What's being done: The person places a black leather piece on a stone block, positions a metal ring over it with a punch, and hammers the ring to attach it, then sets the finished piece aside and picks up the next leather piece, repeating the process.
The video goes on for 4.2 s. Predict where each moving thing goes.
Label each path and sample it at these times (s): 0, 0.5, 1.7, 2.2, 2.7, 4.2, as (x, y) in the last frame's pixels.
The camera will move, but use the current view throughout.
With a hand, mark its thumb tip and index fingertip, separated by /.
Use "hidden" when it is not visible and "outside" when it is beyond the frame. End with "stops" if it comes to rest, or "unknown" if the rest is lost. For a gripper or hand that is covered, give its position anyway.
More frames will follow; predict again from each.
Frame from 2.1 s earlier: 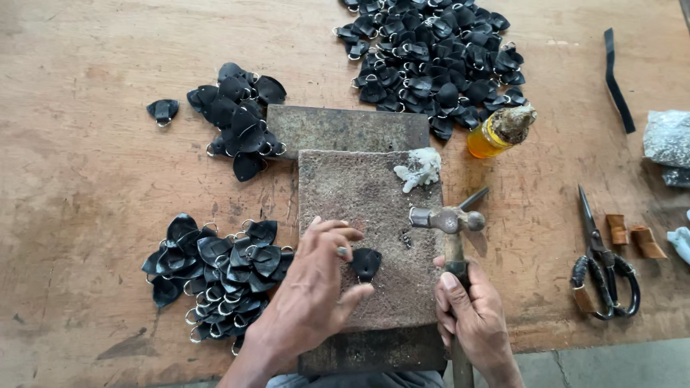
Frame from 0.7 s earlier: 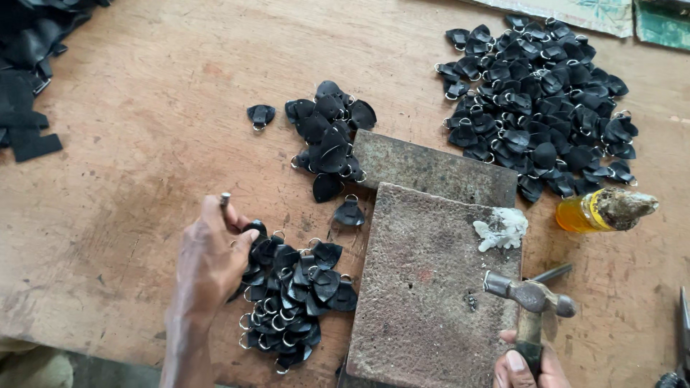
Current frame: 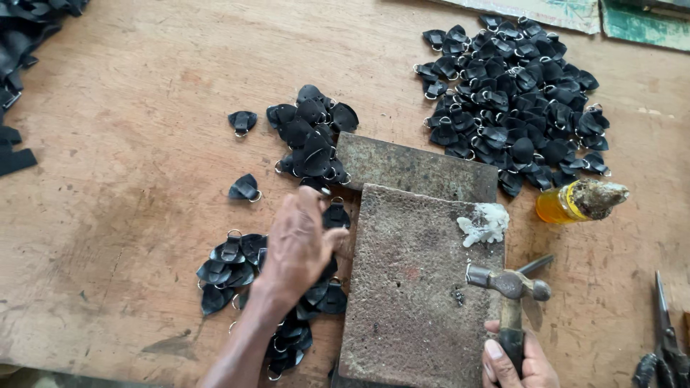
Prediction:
ball-peen hammer: (510, 305) (510, 305) (519, 304) (517, 304) (518, 306) (523, 332)
metal punch: (323, 193) (319, 184) (219, 149) (242, 203) (289, 156) (401, 285)
black leather tab with ring: (336, 216) (344, 209) (319, 263) (319, 263) (319, 263) (432, 343)
black leather tab with ring: (244, 189) (244, 189) (247, 187) (273, 263) stops
black leather tab with ring: (314, 184) (314, 184) (314, 184) (314, 184) (274, 149) (283, 181)
left hand: (340, 227)/(319, 212) (335, 213)/(321, 204) (244, 177)/(232, 168) (269, 229)/(242, 218) (298, 184)/(292, 179) (432, 334)/(417, 305)
right hand: (490, 347)/(492, 329) (487, 346)/(491, 328) (493, 343)/(497, 324) (493, 346)/(497, 327) (492, 348)/(497, 327) (495, 369)/(494, 348)

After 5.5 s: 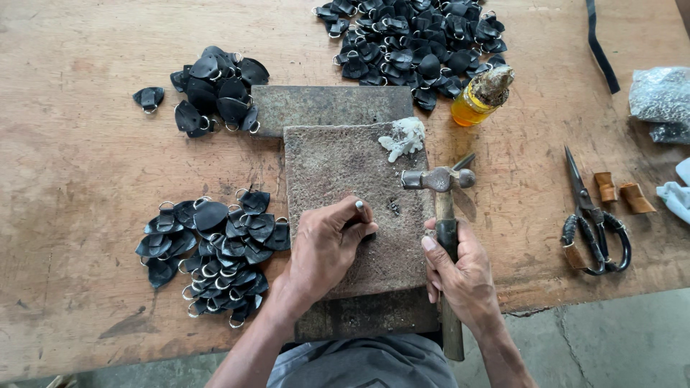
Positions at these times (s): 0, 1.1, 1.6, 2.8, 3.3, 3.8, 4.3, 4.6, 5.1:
ball-peen hammer: (443, 204) (449, 211) (478, 254) (536, 329) (444, 236) (439, 239) stops
metal punch: (361, 209) (367, 216) (368, 214) (384, 222) (333, 195) (324, 200) (338, 204) (341, 211) (350, 221)
left hand: (374, 226)/(368, 223) (374, 229)/(368, 223) (377, 229)/(367, 225) (377, 231)/(374, 225) (343, 208)/(345, 202) (354, 232)/(331, 204) (355, 232)/(354, 223) (352, 234)/(356, 230) (353, 241)/(357, 232)
right hand: (426, 241)/(426, 227) (437, 243)/(429, 229) (464, 290)/(453, 264) (574, 332)/(551, 279) (439, 274)/(430, 259) (436, 273)/(428, 261) stops

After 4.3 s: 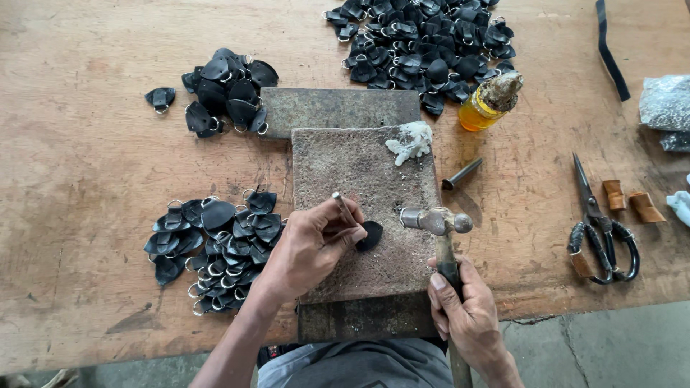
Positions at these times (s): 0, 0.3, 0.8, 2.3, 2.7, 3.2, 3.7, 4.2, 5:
ball-peen hammer: (443, 245) (442, 244) (442, 244) (575, 380) (501, 266) (520, 269) (528, 274) outside (457, 223)
metal punch: (343, 207) (346, 214) (355, 224) (374, 241) (341, 218) (347, 213) (349, 220) (358, 235) (309, 200)
left hand: (359, 236)/(359, 226) (356, 237)/(360, 233) (358, 244)/(362, 236) (348, 250)/(370, 237) (353, 242)/(358, 236) (358, 238)/(352, 232) (356, 240)/(353, 233) (351, 247)/(357, 238) (325, 221)/(323, 212)
right hand: (437, 278)/(431, 265) (437, 277)/(429, 265) (437, 277)/(430, 265) (595, 383)/(584, 315) (481, 310)/(482, 272) (500, 303)/(500, 267) (505, 310)/(508, 271) outside/(630, 331) (448, 261)/(441, 242)

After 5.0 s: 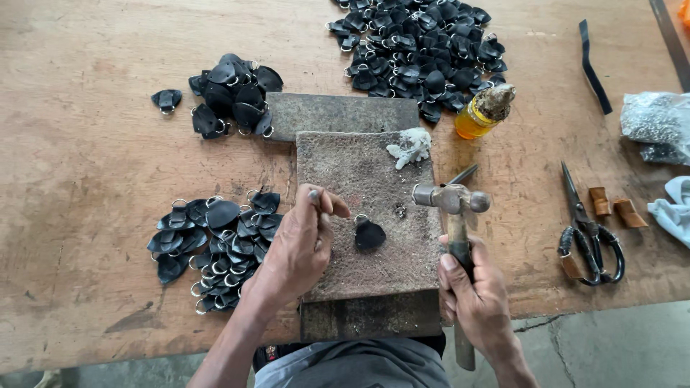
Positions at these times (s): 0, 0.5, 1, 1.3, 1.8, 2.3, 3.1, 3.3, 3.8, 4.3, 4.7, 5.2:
ball-peen hammer: (456, 224) (462, 218) (463, 217) (463, 217) (465, 217) (466, 217) (465, 217) (465, 216) (465, 217) (465, 217) (464, 217) (519, 226)
metal punch: (315, 199) (338, 204) (325, 205) (306, 216) (354, 195) (354, 215) (353, 197) (355, 198) (363, 211) (358, 206) (373, 225) (384, 227)
black leather tab with ring: (369, 235) (357, 218) (359, 206) (360, 204) (361, 209) (361, 231) (365, 237) stops
left hand: (330, 221)/(329, 211) (351, 227)/(328, 208) (346, 229)/(315, 204) (349, 263)/(308, 212) (358, 234)/(343, 203) (368, 258)/(346, 216) (367, 222)/(365, 220) (367, 222)/(366, 219) (373, 232)/(366, 230) (369, 227)/(365, 224) (373, 236)/(364, 234) (380, 239)/(374, 233)
right hand: (447, 261)/(440, 243) (453, 251)/(444, 240) (453, 250)/(445, 238) (452, 250)/(444, 238) (450, 249)/(445, 238) (451, 249)/(444, 238) (447, 251)/(444, 238) (447, 251)/(445, 237) (448, 252)/(446, 238) (448, 253)/(446, 239) (449, 252)/(447, 239) (509, 278)/(501, 258)

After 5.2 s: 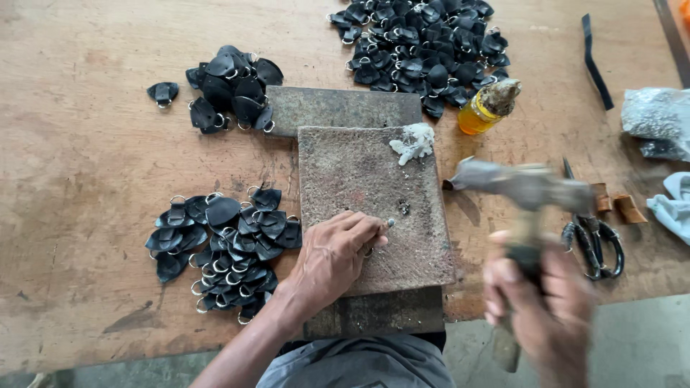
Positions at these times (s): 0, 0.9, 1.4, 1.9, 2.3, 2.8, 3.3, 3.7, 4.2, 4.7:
ball-peen hammer: (525, 224) outside outside (454, 214) (459, 208) (461, 210) stops
metal punch: (388, 224) (380, 231) (381, 230) (360, 201) (355, 222) (356, 248) (363, 210) (239, 108) (242, 161) (259, 148)
black leather tab with ring: (369, 234) (369, 234) (369, 234) (369, 234) (369, 234) (370, 222) (363, 213) (257, 132) (247, 141) (237, 122)
black leather tab with ring: (266, 198) (266, 198) (266, 198) (266, 198) (266, 198) (266, 198) (266, 198) (266, 198) (282, 176) (319, 198)
left hand: (385, 236)/(378, 230) (376, 243)/(373, 235) (377, 242)/(371, 238) (374, 219)/(352, 222) (372, 247)/(353, 220) (376, 248)/(357, 235) (361, 230)/(349, 210) (251, 136)/(236, 121) (283, 185)/(265, 176) (262, 162)/(266, 144)
right hand: (515, 276)/(507, 256) (685, 377)/(633, 339) (614, 303)/(579, 290) (448, 254)/(440, 241) (451, 243)/(441, 233) (451, 243)/(441, 232) (455, 246)/(447, 233) (454, 253)/(451, 239) stops

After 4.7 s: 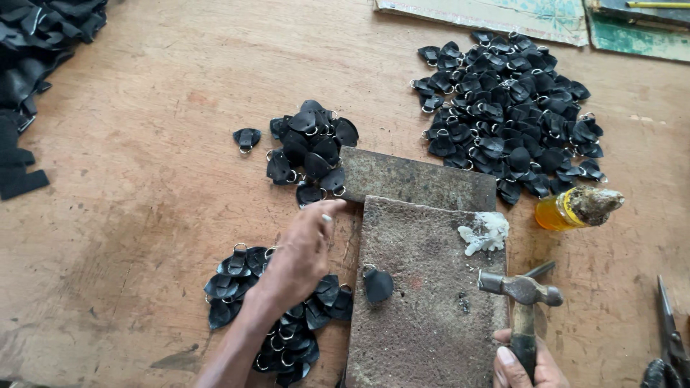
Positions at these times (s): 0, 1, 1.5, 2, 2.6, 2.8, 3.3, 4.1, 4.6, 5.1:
ball-peen hammer: (523, 313) (528, 321) (532, 325) (532, 327) (531, 327) (531, 325) (541, 347) outside (514, 383) (524, 355)
metal punch: (326, 221) (433, 322) (433, 303) (418, 297) (413, 308) (416, 311) (421, 317) (441, 333) (438, 326) (431, 304)
black leather tab with ring: (376, 285) (427, 329) (423, 334) (425, 337) (425, 337) (425, 337) (425, 337) hidden hidden (423, 333)
left hand: (325, 234)/(333, 218) (431, 344)/(425, 320) (421, 326)/(418, 304) (432, 329)/(424, 323) (431, 330)/(426, 326) (433, 333)/(427, 327) (434, 334)/(429, 330) (433, 345)/(437, 338) (439, 335)/(426, 335) (422, 345)/(424, 314)
right hand: (501, 356)/(499, 338) (503, 360)/(500, 344) (505, 363)/(500, 346) (504, 365)/(499, 349) (502, 364)/(498, 348) (503, 364)/(498, 348) (521, 381)/(507, 356) outside outside (508, 387)/(499, 369)

